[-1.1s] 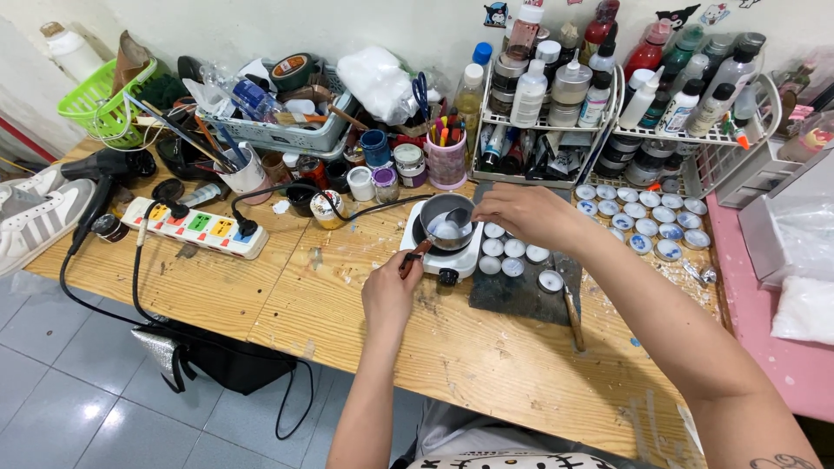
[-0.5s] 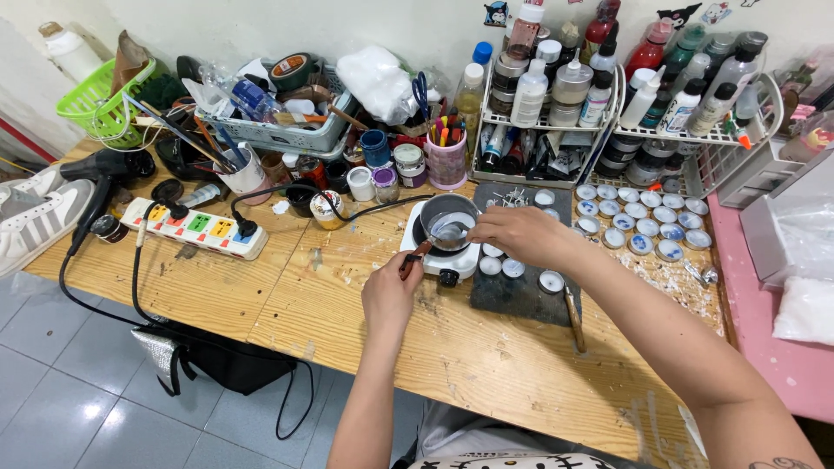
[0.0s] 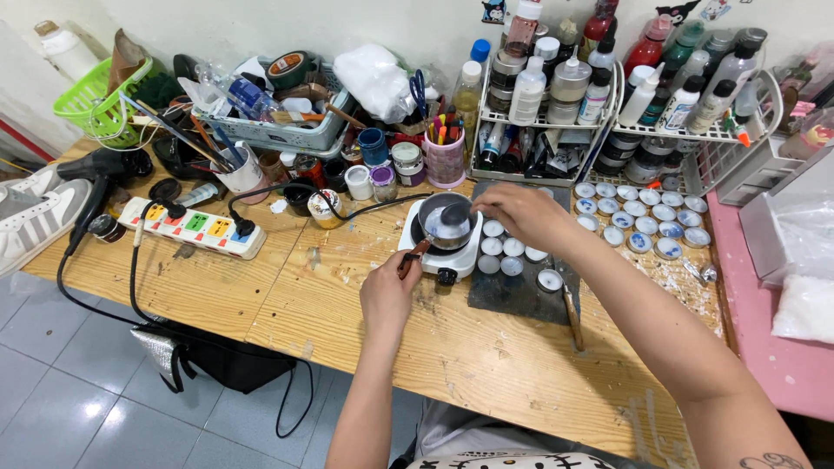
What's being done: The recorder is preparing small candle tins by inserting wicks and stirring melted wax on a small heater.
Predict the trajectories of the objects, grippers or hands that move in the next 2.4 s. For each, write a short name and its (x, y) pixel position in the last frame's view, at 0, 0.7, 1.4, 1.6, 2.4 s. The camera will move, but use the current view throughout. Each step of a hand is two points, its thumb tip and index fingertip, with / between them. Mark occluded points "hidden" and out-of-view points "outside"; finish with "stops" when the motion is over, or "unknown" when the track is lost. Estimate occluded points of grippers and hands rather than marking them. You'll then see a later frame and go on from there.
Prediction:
left hand: (419, 259)/(413, 259) (419, 260)/(412, 260) (414, 261)/(400, 264) (414, 261)/(393, 261) (410, 268)/(381, 254)

